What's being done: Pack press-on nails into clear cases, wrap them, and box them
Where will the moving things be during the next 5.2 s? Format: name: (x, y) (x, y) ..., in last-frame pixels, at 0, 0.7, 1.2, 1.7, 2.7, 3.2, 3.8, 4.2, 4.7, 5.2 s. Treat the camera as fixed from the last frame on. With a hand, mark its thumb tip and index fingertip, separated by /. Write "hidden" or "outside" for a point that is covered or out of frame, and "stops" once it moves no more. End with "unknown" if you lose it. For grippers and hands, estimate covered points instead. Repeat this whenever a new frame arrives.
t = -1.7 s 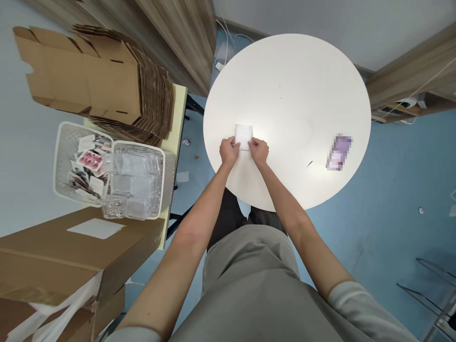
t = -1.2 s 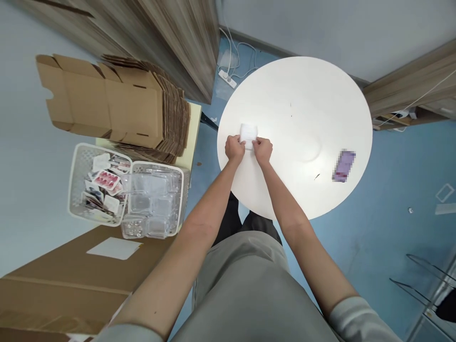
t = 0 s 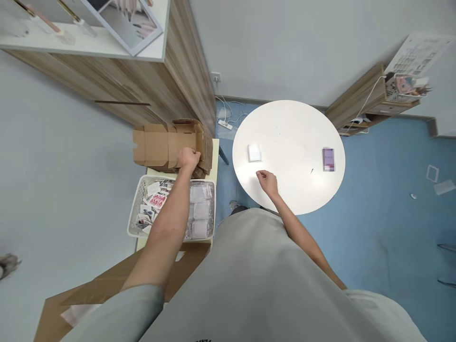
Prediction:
brown cardboard mailer box: (165, 147) (159, 128) (282, 143) (288, 166) (283, 169) stops
left hand: (198, 155)/(196, 155) (167, 146)/(164, 140) (270, 164)/(277, 161) (274, 186)/(278, 188) (269, 182)/(270, 172) (273, 182)/(263, 174) (271, 180)/(272, 181) stops
right hand: (258, 172)/(255, 175) (262, 174)/(259, 177) (300, 164)/(294, 169) (294, 171)/(293, 168) (287, 189)/(290, 168) (288, 188)/(290, 169) (287, 189)/(290, 169) (289, 184)/(293, 168) (299, 186)/(296, 186) (293, 182)/(291, 184)

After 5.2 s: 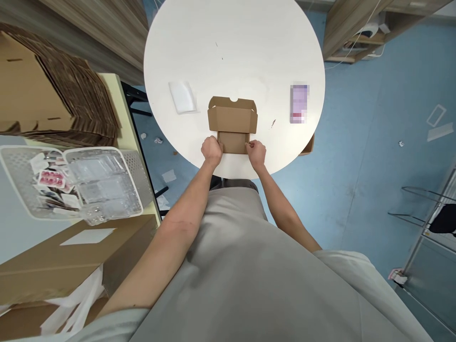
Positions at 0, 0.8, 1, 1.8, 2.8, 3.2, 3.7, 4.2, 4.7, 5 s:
white foam-wrapped nail case: (182, 97) (182, 97) (182, 97) (186, 103) (234, 143) (235, 143) (234, 145) (234, 145) hidden hidden
brown cardboard mailer box: (233, 129) (233, 127) (233, 129) (233, 128) (233, 128) (233, 128) (232, 127) (233, 137) (235, 150) (236, 154)
left hand: (219, 146)/(219, 144) (213, 126)/(204, 119) (196, 113)/(187, 107) (196, 109)/(182, 99) (229, 142)/(227, 142) (233, 138)/(231, 142) (215, 118)/(203, 109) (221, 133)/(211, 117) (222, 164)/(221, 149) (220, 169)/(222, 157)
right hand: (247, 143)/(247, 145) (252, 122)/(261, 120) (251, 117)/(261, 116) (269, 148)/(272, 146) (239, 144)/(241, 147) (239, 144)/(238, 146) (249, 117)/(254, 117) (246, 135)/(248, 122) (249, 160)/(250, 145) (251, 167)/(251, 158)

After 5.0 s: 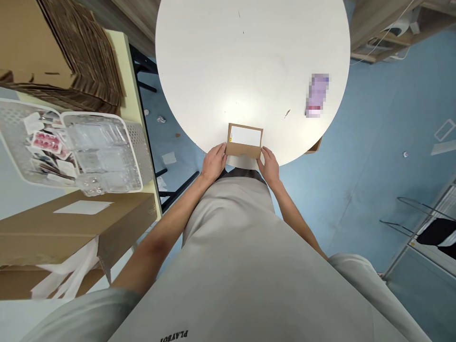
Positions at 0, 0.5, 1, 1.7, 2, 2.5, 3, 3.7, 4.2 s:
brown cardboard mailer box: (244, 141) (244, 141) (244, 141) (246, 140) (248, 142) (248, 143) (249, 144) (304, 180) (332, 164)
left hand: (226, 155)/(229, 143) (224, 158)/(227, 159) (226, 153)/(230, 148) (229, 147)/(231, 151) (229, 141)/(231, 147) (229, 144)/(228, 145) (232, 143)/(229, 132) (293, 185)/(293, 176) (318, 171)/(316, 167)
right hand: (258, 157)/(258, 148) (258, 161)/(256, 156) (256, 153)/(256, 148) (262, 148)/(259, 153) (265, 145)/(264, 156) (263, 147)/(263, 152) (262, 149)/(262, 140) (317, 183)/(310, 180) (341, 166)/(341, 169)

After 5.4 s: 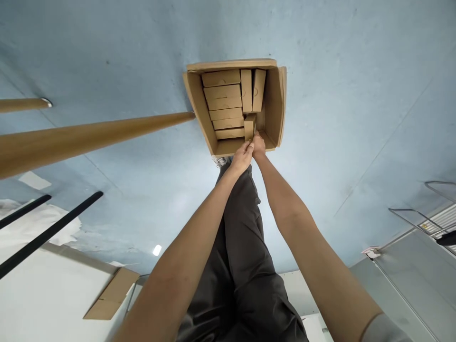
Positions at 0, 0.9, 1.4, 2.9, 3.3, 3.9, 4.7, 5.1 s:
brown cardboard mailer box: (249, 127) outside hidden hidden hidden hidden hidden hidden

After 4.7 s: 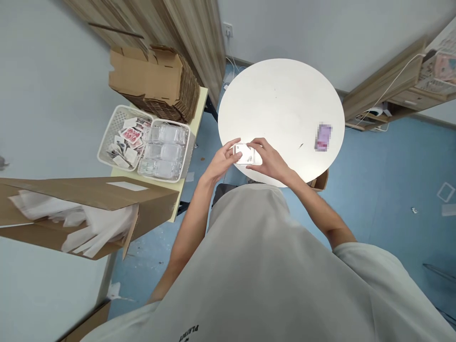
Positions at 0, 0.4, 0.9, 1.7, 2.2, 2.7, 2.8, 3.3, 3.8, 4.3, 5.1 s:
clear plastic case of press-on nails: (244, 154) (243, 158) (247, 165) (255, 175) (249, 166) (251, 155) (251, 154) (252, 149) (254, 150) (259, 151) (251, 153)
left hand: (244, 153)/(243, 141) (249, 165)/(243, 145) (252, 170)/(248, 155) (258, 182)/(256, 167) (245, 175)/(245, 148) (242, 152)/(246, 148) (242, 151)/(245, 147) (244, 148)/(247, 142) (249, 149)/(248, 139) (250, 150)/(245, 140) (245, 149)/(240, 143)
right hand: (246, 167)/(243, 145) (243, 175)/(241, 153) (248, 179)/(244, 164) (259, 187)/(247, 174) (263, 156)/(262, 151) (257, 132)/(254, 129) (258, 131)/(255, 126) (258, 148)/(253, 141) (253, 149)/(251, 138) (262, 136)/(252, 137) (260, 142)/(257, 132)

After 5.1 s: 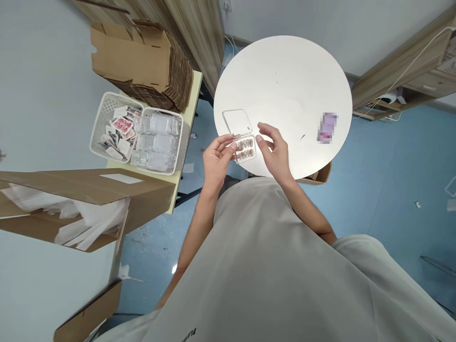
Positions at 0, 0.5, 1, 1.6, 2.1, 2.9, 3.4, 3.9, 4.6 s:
clear plastic case of press-on nails: (244, 146) (244, 150) (246, 149) (248, 151) (250, 150) (251, 150) (253, 152) (251, 147) (249, 142)
left hand: (237, 141)/(233, 134) (247, 149)/(240, 133) (234, 151)/(232, 134) (241, 165)/(230, 132) (240, 163)/(233, 131) (243, 161)/(235, 132) (234, 152)/(238, 134) (243, 160)/(234, 129) (244, 152)/(234, 127)
right hand: (253, 134)/(252, 123) (248, 133)/(241, 128) (257, 131)/(245, 135) (262, 133)/(244, 135) (263, 133)/(248, 133) (264, 140)/(256, 124) (264, 142)/(255, 138) (259, 158)/(254, 145) (251, 156)/(254, 164)

